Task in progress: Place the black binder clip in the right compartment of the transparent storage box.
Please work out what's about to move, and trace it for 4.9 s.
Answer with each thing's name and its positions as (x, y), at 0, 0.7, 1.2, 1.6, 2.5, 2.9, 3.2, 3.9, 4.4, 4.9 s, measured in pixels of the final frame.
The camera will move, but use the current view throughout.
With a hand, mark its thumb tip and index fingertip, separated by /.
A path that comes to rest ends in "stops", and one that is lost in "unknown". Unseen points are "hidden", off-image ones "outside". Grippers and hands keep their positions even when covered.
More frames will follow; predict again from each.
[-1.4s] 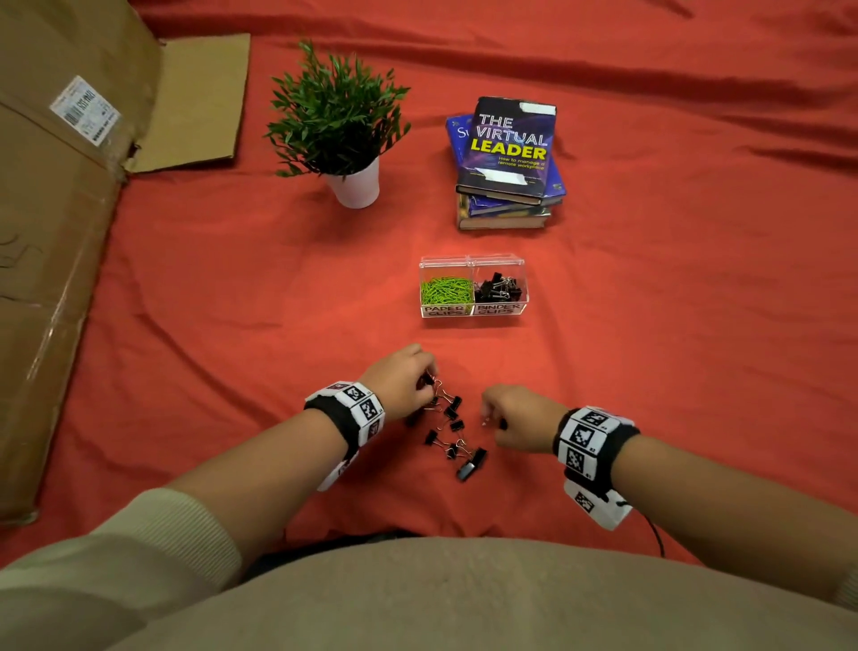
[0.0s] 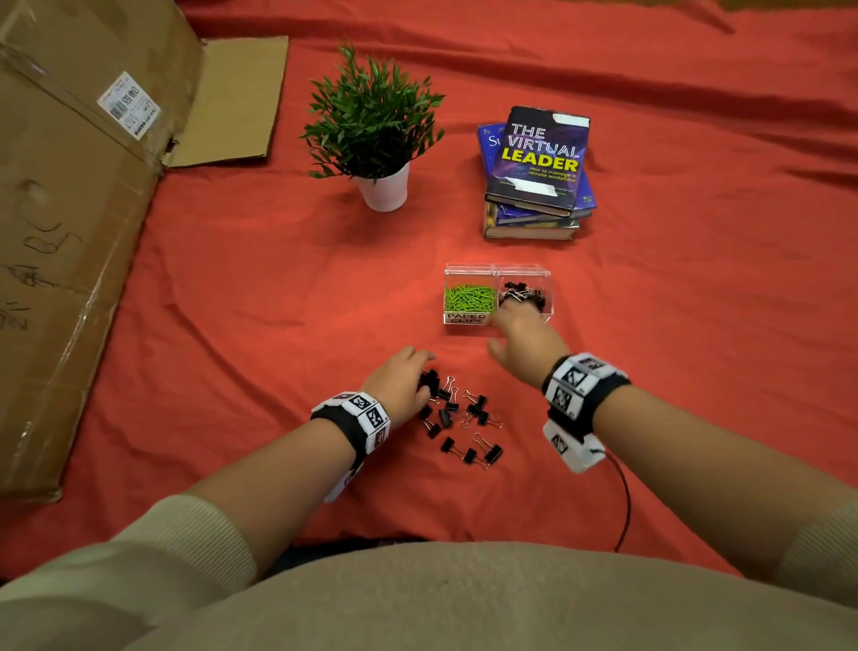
small black binder clip: hidden hidden (447, 339) hidden hidden (452, 345) (447, 347) (445, 352) (419, 385) hidden
small black binder clip: (483, 417) (477, 414) (520, 323) (513, 340) (541, 303) (509, 283) (512, 289) hidden hidden hidden
black binder clip: (476, 405) (483, 410) (533, 287) hidden hidden hidden hidden hidden hidden hidden
black binder clip: (429, 383) (433, 385) (444, 372) (505, 288) hidden hidden hidden hidden hidden hidden
left hand: (426, 387)/(434, 354) (434, 394)/(435, 376) (446, 379)/(448, 362) (512, 300)/(515, 284) (466, 317)/(473, 318) (437, 355)/(453, 337) (443, 357)/(445, 342) (438, 357)/(441, 347) (425, 389)/(431, 374) (431, 409)/(431, 400)
right hand: (492, 341)/(486, 325) (479, 419)/(479, 409) (534, 296)/(534, 294) (536, 296)/(534, 302) (543, 316)/(535, 314) (525, 304)/(511, 297) (521, 297)/(518, 288) (517, 269)/(523, 269) (467, 371)/(454, 367) (475, 413)/(460, 401)

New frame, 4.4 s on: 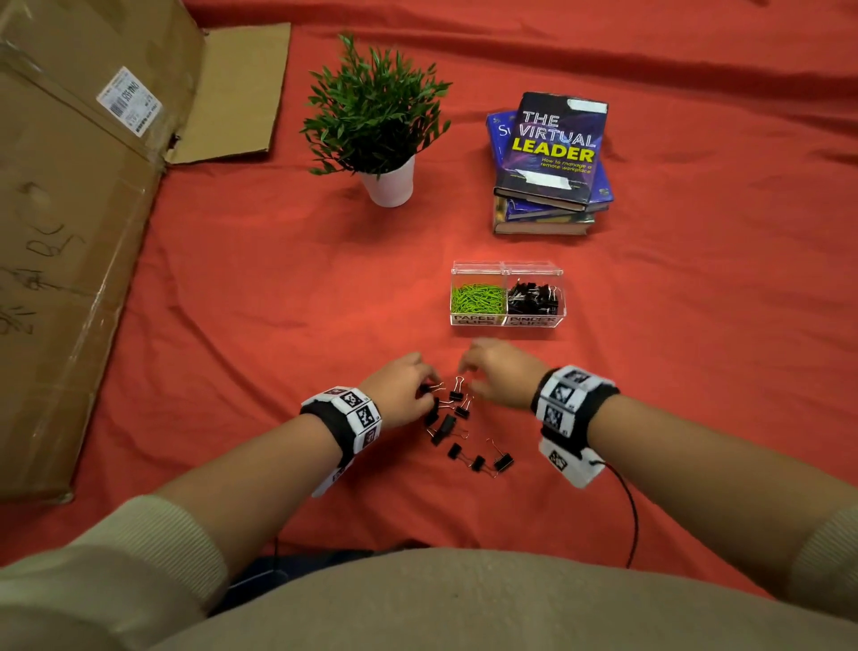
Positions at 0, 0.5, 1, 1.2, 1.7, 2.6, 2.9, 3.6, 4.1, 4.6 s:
small black binder clip: (454, 451) (454, 451) (454, 451) (454, 451) (454, 451) (454, 451) (454, 451) (454, 451) (451, 452) (505, 420)
black binder clip: (503, 462) (503, 462) (503, 462) (503, 462) (503, 462) (503, 462) (506, 464) (544, 292) hidden hidden
small black binder clip: (437, 438) (437, 438) (437, 438) (437, 438) (437, 438) (437, 438) (437, 438) (445, 433) (439, 392) (504, 301)
black binder clip: (448, 424) (448, 424) (448, 424) (448, 424) (448, 424) (490, 446) hidden hidden hidden hidden
black binder clip: (456, 396) (445, 410) (469, 356) (506, 305) hidden hidden hidden hidden hidden hidden
small black binder clip: (463, 412) (471, 413) (497, 407) (523, 375) (545, 280) hidden hidden hidden hidden hidden
left hand: (431, 394)/(438, 378) (438, 414)/(437, 405) (474, 365)/(477, 353) (508, 318)/(511, 309) (516, 308)/(531, 294) (434, 423)/(435, 408) (432, 422)/(442, 412) (440, 438)/(450, 424) (444, 406)/(447, 395) (511, 313)/(513, 303)
right hand: (474, 377)/(461, 372) (482, 420)/(468, 406) (503, 415)/(496, 407) (521, 386)/(517, 376) (549, 288)/(541, 279) (487, 441)/(479, 427) (511, 469)/(499, 456) (544, 300)/(537, 288) (465, 477)/(453, 447) (507, 432)/(498, 421)

